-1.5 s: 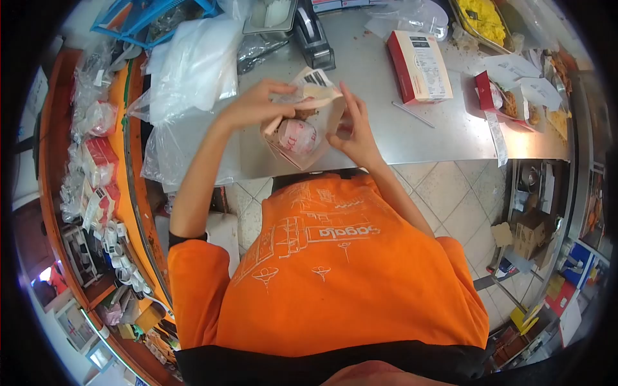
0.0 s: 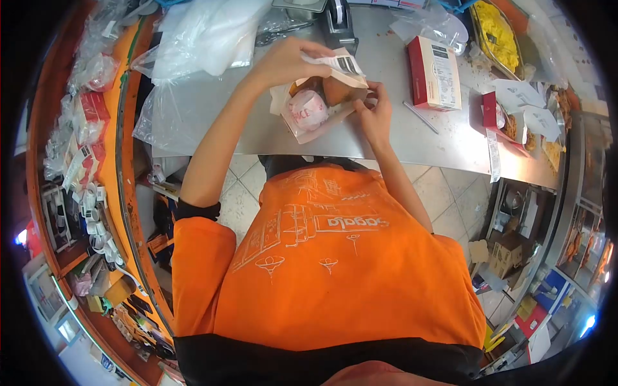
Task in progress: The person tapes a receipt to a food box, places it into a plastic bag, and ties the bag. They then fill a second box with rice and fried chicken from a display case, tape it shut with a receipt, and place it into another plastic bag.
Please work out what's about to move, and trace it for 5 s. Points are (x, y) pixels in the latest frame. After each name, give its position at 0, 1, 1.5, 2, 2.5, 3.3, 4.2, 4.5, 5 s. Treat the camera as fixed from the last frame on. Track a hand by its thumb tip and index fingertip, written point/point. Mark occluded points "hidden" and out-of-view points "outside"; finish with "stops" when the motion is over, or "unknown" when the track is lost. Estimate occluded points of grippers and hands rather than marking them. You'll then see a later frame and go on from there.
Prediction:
cream and red cardboard food box: (322, 98) (315, 96) (312, 89) (319, 86) (318, 85) (293, 89) (281, 81) stops
white printed receipt: (335, 65) (309, 58) (305, 56) (307, 43) (310, 36) (294, 53) (265, 56) stops
black tape dispenser: (339, 24) (339, 24) (339, 24) (339, 24) (339, 24) (339, 24) (344, 46) (351, 48) (351, 52)
black tape dispenser hub: (338, 12) (338, 12) (338, 12) (338, 12) (338, 12) (338, 12) (344, 25) (354, 30) (349, 25)
empty white tape core: (339, 11) (339, 11) (339, 11) (339, 11) (339, 11) (339, 11) (346, 24) (357, 30) (350, 24)
left hand: (326, 71)/(329, 54) (264, 107)/(273, 101) (272, 93)/(272, 91) (280, 97)/(260, 79) (277, 98)/(253, 74) (291, 119)/(295, 96) (291, 109)/(281, 87) (294, 108)/(282, 86) (343, 50)/(341, 8)
right hand: (357, 99)/(364, 83) (351, 112)/(368, 77) (343, 113)/(365, 77) (342, 112)/(366, 78) (334, 120)/(339, 99) (393, 153)/(375, 145) (359, 57)/(349, 60) (352, 73)/(347, 75) (354, 26)/(350, 30)

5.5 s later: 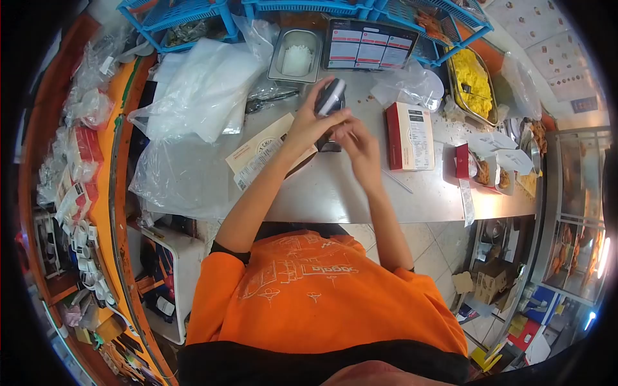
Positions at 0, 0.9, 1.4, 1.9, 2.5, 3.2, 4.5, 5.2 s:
black tape dispenser hub: (330, 97) (337, 109) (332, 116) (332, 116) (279, 107) hidden hidden (62, 146)
empty white tape core: (332, 97) (340, 109) (332, 116) (332, 116) (279, 107) hidden hidden (61, 147)
left hand: (348, 110)/(334, 78) (354, 133)/(331, 88) (283, 173)/(286, 149) (287, 170)/(287, 144) (182, 187)/(173, 166) (54, 137)/(54, 135) (63, 112)/(61, 113) (52, 148)/(54, 144)
right hand: (339, 131)/(333, 130) (334, 151)/(338, 151) (290, 173)/(292, 155) (333, 132)/(356, 115) (287, 102)/(296, 94) (318, 72)/(319, 72) (251, 62)/(256, 48) (50, 140)/(54, 137)

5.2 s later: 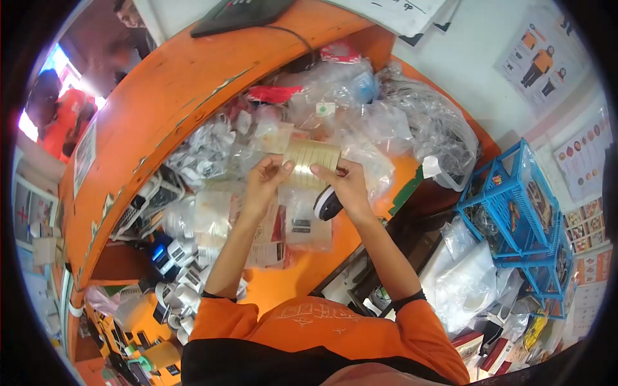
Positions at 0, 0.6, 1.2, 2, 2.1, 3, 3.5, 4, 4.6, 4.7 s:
black tape dispenser hub: (329, 204) (312, 159) (304, 268) (333, 275) (348, 292) (314, 288) (402, 324) (467, 373) (477, 372) (477, 372)
empty white tape core: (324, 202) (302, 158) (299, 268) (331, 272) (349, 281) (308, 183) hidden hidden hidden hidden
roll of clear tape: (292, 162) (243, 178) (266, 233) (299, 264) (323, 275) (346, 293) (357, 301) (462, 371) (477, 371) (478, 371)
stack of clear tape rolls: (317, 163) (278, 94) (271, 99) stops
left hand: (290, 165)/(291, 157) (233, 178)/(237, 170) (270, 247)/(268, 236) (303, 263)/(311, 246) (329, 274)/(342, 264) (299, 277)/(318, 268) (377, 315)/(367, 303) (463, 370)/(469, 356) (479, 364)/(486, 359) (481, 363)/(487, 357)
right hand: (313, 166)/(314, 160) (273, 131)/(282, 124) (275, 256)/(282, 244) (343, 261)/(334, 249) (369, 283)/(357, 271) (306, 194)/(321, 161) (416, 332)/(409, 309) (470, 381)/(472, 360) (472, 378)/(485, 365) (476, 377)/(490, 363)

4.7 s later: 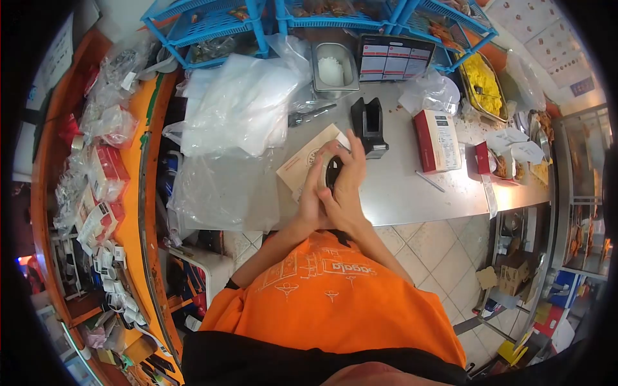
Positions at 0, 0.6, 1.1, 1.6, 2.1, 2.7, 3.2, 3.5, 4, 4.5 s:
black tape dispenser hub: (334, 173) (331, 157) (328, 164) (335, 167) (352, 173) (355, 179) (370, 195) (368, 196) (365, 212) (361, 217)
roll of clear tape: (327, 171) (333, 149) (331, 157) (340, 165) (356, 176) (353, 174) (364, 189) (360, 191) (364, 222) (361, 224)
left hand: (314, 155)/(333, 141) (306, 124)/(327, 129) (322, 125)/(326, 141) (308, 129)/(322, 145) (358, 168)/(349, 160) (339, 172)/(355, 152) (355, 188)/(363, 170) (362, 193)/(360, 160) (355, 207)/(362, 204) (340, 203)/(352, 206)
right hand: (314, 183)/(341, 143) (342, 163)/(349, 144) (334, 169)/(339, 148) (345, 174)/(363, 151) (357, 180)/(383, 147) (365, 171)/(372, 156) (374, 174)/(383, 167) (371, 169)/(380, 158) (335, 185)/(316, 174) (337, 195)/(320, 191)

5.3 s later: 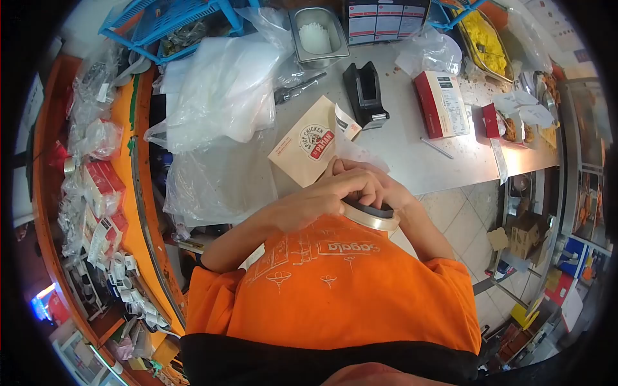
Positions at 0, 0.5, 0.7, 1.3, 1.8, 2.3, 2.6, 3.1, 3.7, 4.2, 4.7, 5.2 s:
cream and red cardboard food box: (312, 142) (312, 142) (312, 142) (312, 142) (312, 142) (312, 142) (312, 142) (317, 131) (323, 141) (323, 153) stops
white printed receipt: (346, 138) (346, 138) (346, 138) (346, 138) (346, 138) (346, 138) (346, 138) (334, 129) (328, 147) (328, 158) (330, 158) (332, 174)
black tape dispenser hub: (371, 207) (390, 181) (390, 176) (381, 97) (369, 75) (370, 80) (369, 79) stops
roll of clear tape: (370, 214) (388, 179) (389, 174) (375, 96) (362, 76) (370, 76) stops
left hand: (350, 212)/(359, 203) (363, 178)/(366, 160) (358, 167)/(366, 154) (361, 49)/(370, 51) (357, 38)/(362, 39) (376, 49)/(369, 51) (376, 76)/(371, 67) (348, 154)/(324, 123) (309, 182)/(320, 153) (311, 189)/(317, 161) (316, 189)/(319, 160) (368, 133)/(362, 122)
right hand: (349, 189)/(336, 182) (396, 148)/(411, 140) (396, 144)/(411, 136) (378, 73)/(374, 60) (355, 82)/(368, 66) (358, 75)/(374, 61) (390, 75)/(384, 86) (387, 129)/(385, 126) (380, 240)/(384, 233) (380, 106)/(381, 105) (382, 141)/(385, 141) (388, 135)/(388, 157)

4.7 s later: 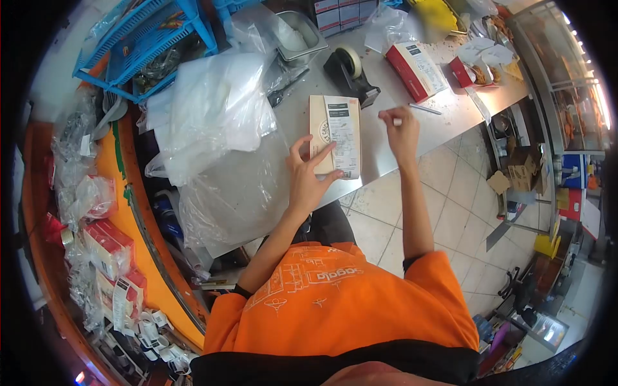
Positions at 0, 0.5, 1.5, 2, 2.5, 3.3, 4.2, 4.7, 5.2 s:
cream and red cardboard food box: (334, 136) (335, 139) (335, 139) (335, 139) (335, 135) (325, 120) stops
white printed receipt: (343, 139) (350, 152) (345, 138) (341, 143) (340, 136) (334, 122) stops
clear plastic bag: hidden hidden hidden hidden hidden (210, 107) (262, 82) (430, 118) (474, 143)
left hand: (338, 173)/(334, 143) (372, 105)/(362, 98) (347, 172)/(351, 158) (342, 168)/(347, 158) (341, 157)/(346, 153) (183, 83)/(184, 87) (159, 98)/(183, 70) (328, 131)/(346, 120) (421, 122)/(419, 114)
right hand: (382, 112)/(384, 112) (385, 106)/(390, 125) (343, 178)/(339, 190) (345, 189)/(343, 198) (345, 169)/(367, 159) (210, 112)/(210, 107) (254, 3)/(250, 15) (502, 97)/(487, 93) (536, 140)/(529, 137)

